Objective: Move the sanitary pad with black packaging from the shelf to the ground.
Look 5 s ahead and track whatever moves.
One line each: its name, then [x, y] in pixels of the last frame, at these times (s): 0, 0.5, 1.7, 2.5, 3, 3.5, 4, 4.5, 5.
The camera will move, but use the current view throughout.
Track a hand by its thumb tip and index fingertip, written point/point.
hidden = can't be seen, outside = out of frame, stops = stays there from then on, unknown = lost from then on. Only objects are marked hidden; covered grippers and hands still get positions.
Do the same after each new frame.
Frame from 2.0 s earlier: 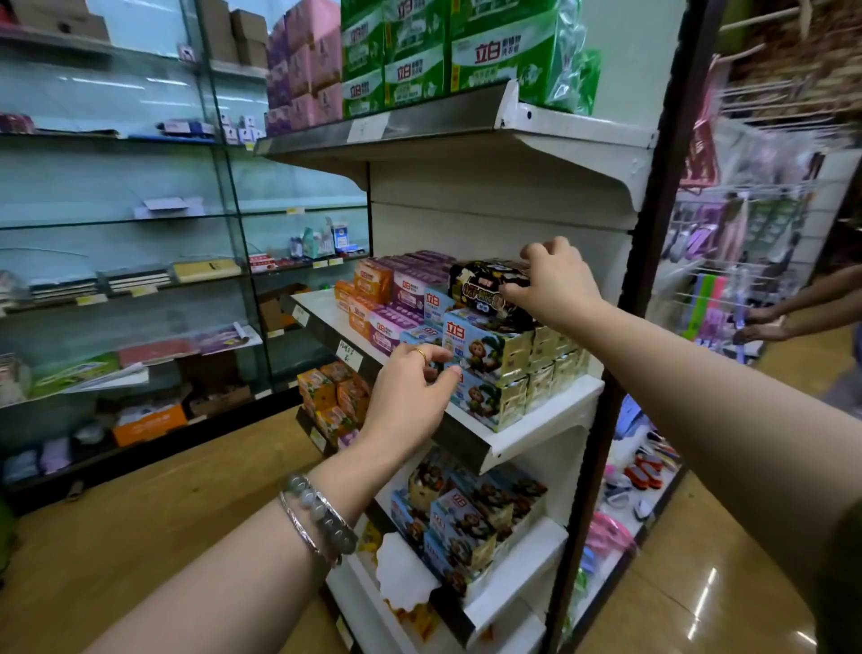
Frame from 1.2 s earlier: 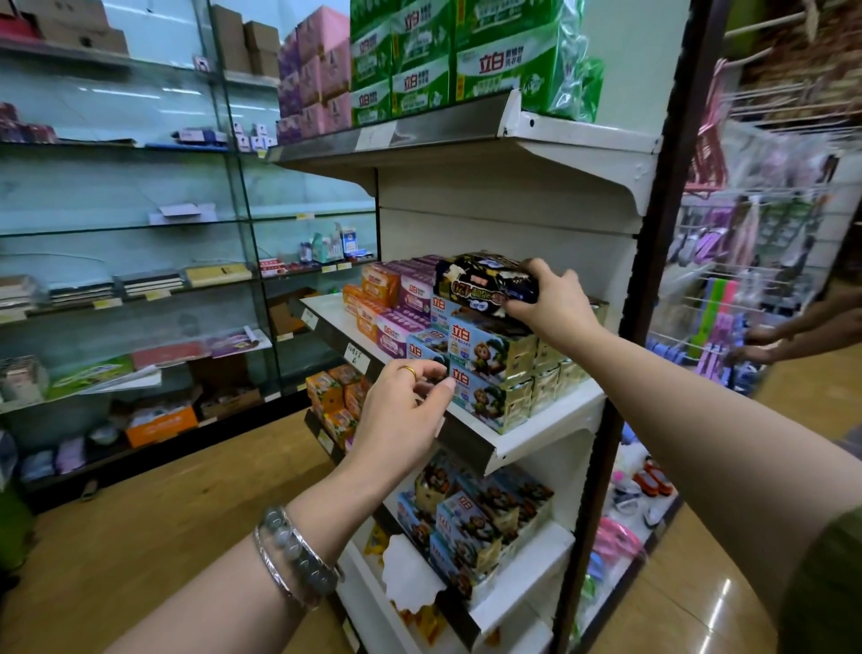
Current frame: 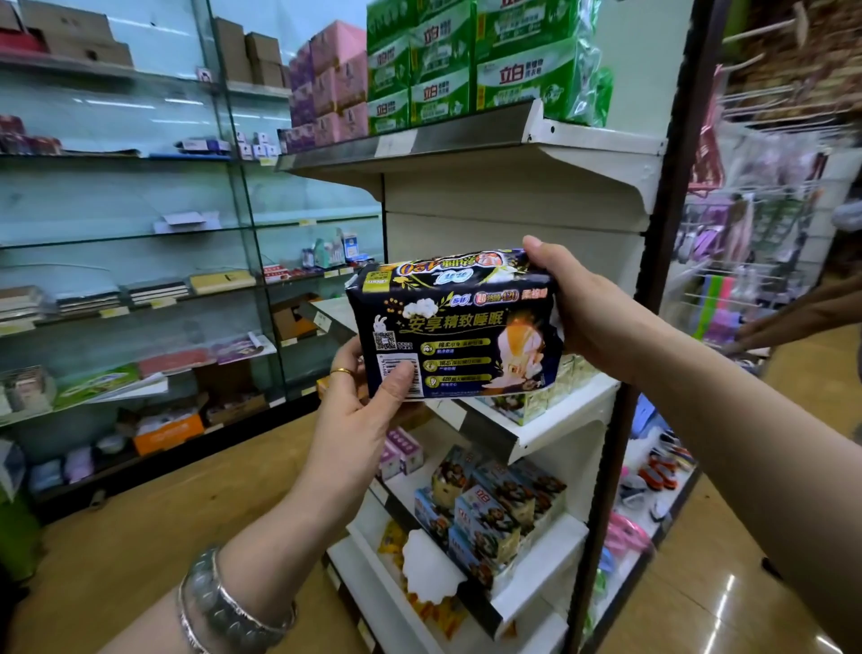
black sanitary pad pack: [455, 326] [405, 326] [445, 354] [322, 378] [109, 346] [129, 313] [166, 277] [162, 265] [178, 253]
left hand: [409, 367]/[386, 330] [397, 366]/[344, 341] [349, 348]/[388, 331] [235, 415]/[240, 393] [47, 389]/[65, 368] [91, 339]/[90, 328] [141, 298]/[136, 289] [137, 279]/[140, 273] [156, 265]/[161, 260]
right hand: [510, 242]/[483, 301] [456, 300]/[443, 312] [553, 357]/[483, 326] [359, 333]/[357, 330] [137, 301]/[158, 308] [149, 277]/[163, 285] [183, 252]/[190, 259] [177, 243]/[179, 250] [193, 236]/[197, 242]

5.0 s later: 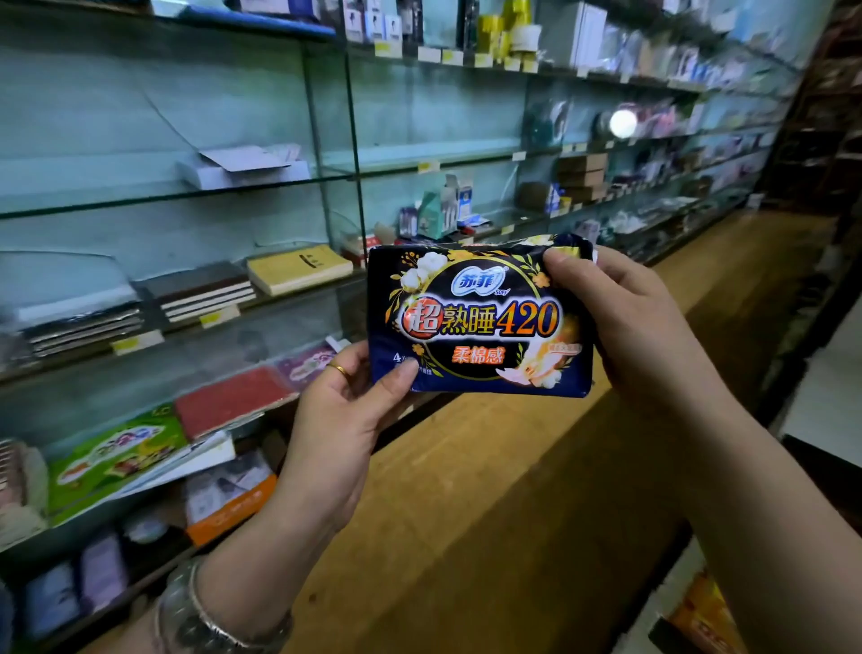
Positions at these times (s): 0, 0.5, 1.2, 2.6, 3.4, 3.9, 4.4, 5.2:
black sanitary pad pack: [481, 318] [467, 229] [513, 189] [710, 170] [813, 161] outside outside outside
left hand: [410, 373]/[406, 341] [425, 253]/[423, 240] [482, 206]/[486, 196] [675, 178]/[686, 174] [782, 168]/[797, 166] [851, 196]/outside outside outside
right hand: [544, 254]/[532, 272] [502, 192]/[501, 203] [540, 162]/[544, 171] [741, 150]/[746, 157] [841, 142]/[853, 148] outside outside outside

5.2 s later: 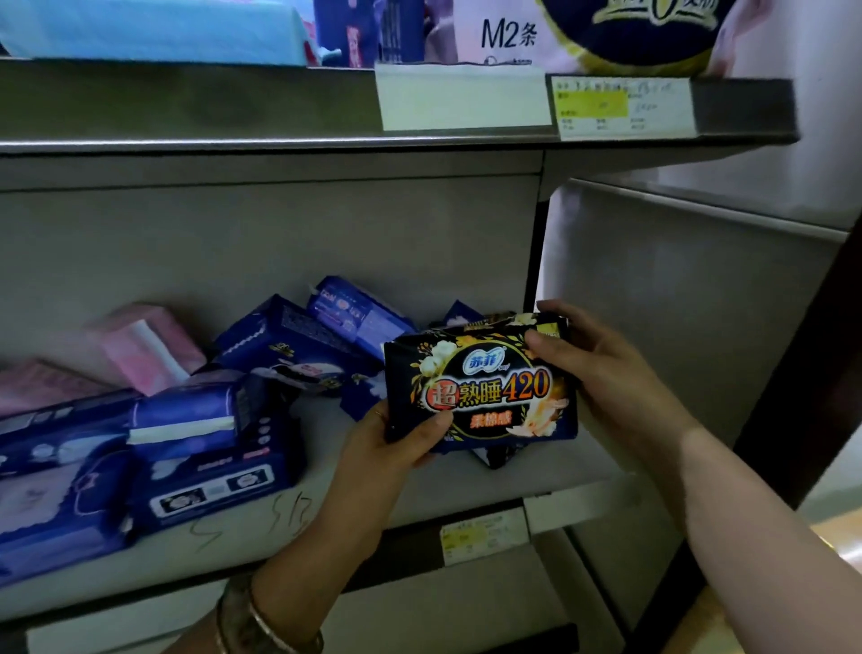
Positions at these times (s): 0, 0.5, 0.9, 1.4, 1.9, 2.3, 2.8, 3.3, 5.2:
black sanitary pad pack: [480, 384] [478, 398] [582, 472] outside outside outside outside outside outside
left hand: [445, 419]/[439, 388] [455, 427]/[434, 389] [536, 489]/[498, 458] outside outside outside outside outside outside
right hand: [529, 345]/[526, 307] [513, 410]/[508, 326] [612, 463]/[592, 367] outside/[723, 524] outside/[624, 593] outside outside outside outside

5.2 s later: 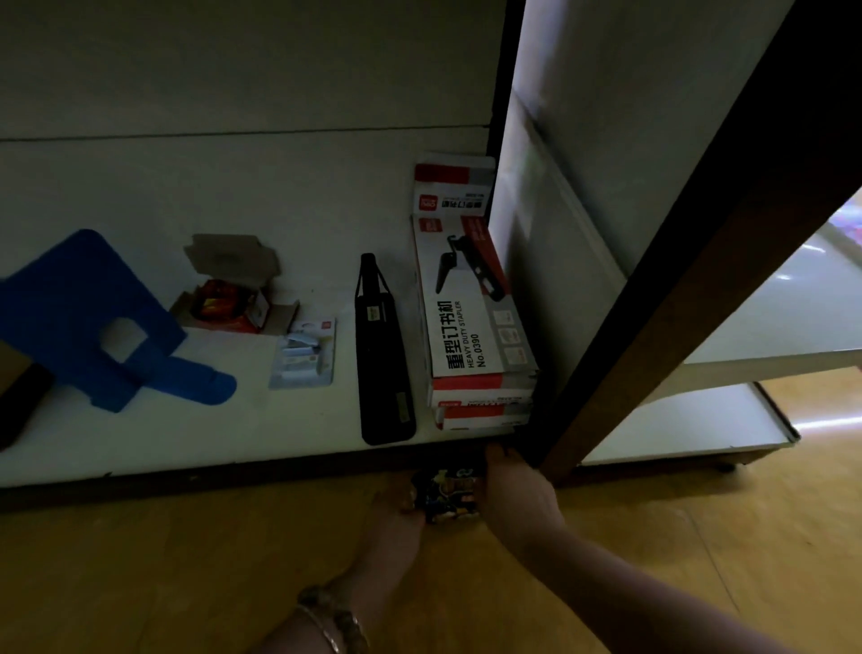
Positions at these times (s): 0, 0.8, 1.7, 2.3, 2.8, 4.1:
black sanitary pad pack: [448, 491] [477, 488] stops

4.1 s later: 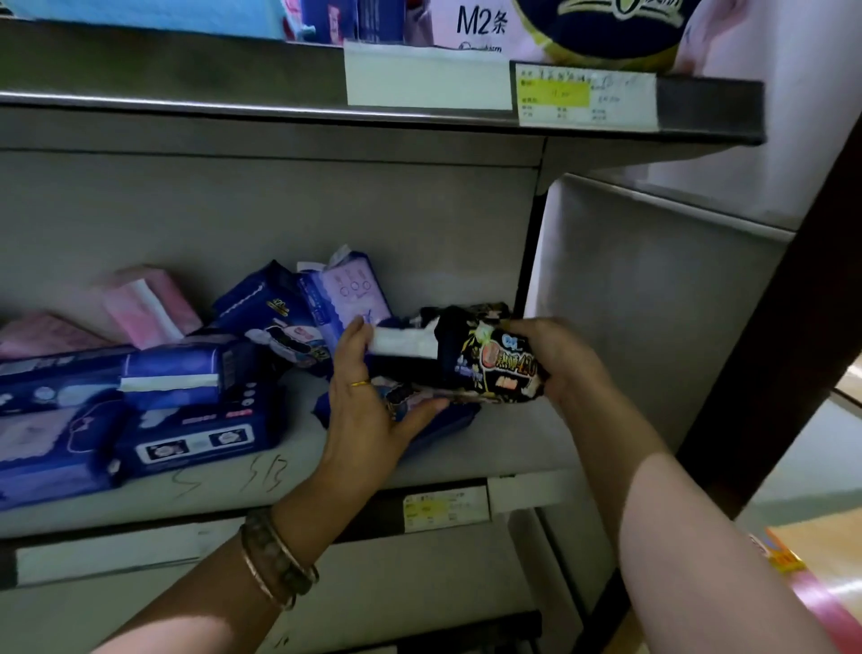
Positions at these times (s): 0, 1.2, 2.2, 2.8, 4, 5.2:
black sanitary pad pack: [455, 357] outside outside outside outside outside
left hand: [457, 404]/[381, 319] outside outside outside outside outside
right hand: [492, 333]/[494, 339] outside/[684, 639] outside outside outside outside

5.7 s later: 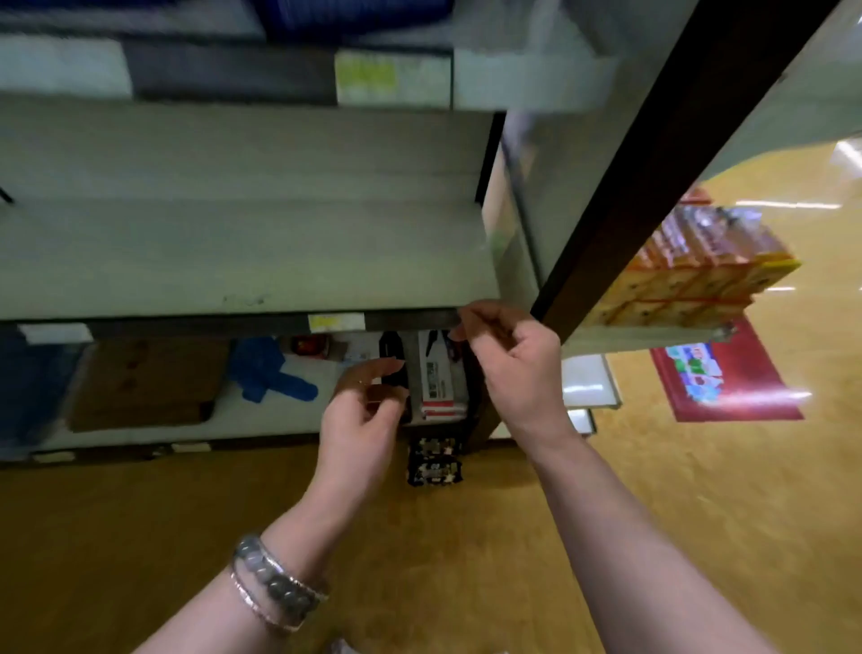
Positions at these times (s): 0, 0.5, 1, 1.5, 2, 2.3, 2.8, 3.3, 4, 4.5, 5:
black sanitary pad pack: outside outside outside outside outside outside outside outside [315, 70] [420, 291] [503, 389]
blue sanitary pad pack: [353, 13] [353, 13] [353, 13] [353, 13] outside outside outside stops
left hand: [398, 390]/[405, 369] [186, 76]/outside outside outside outside outside outside outside outside [213, 481]/[239, 371] [516, 474]/[463, 419]
right hand: [462, 317]/[457, 318] outside unknown

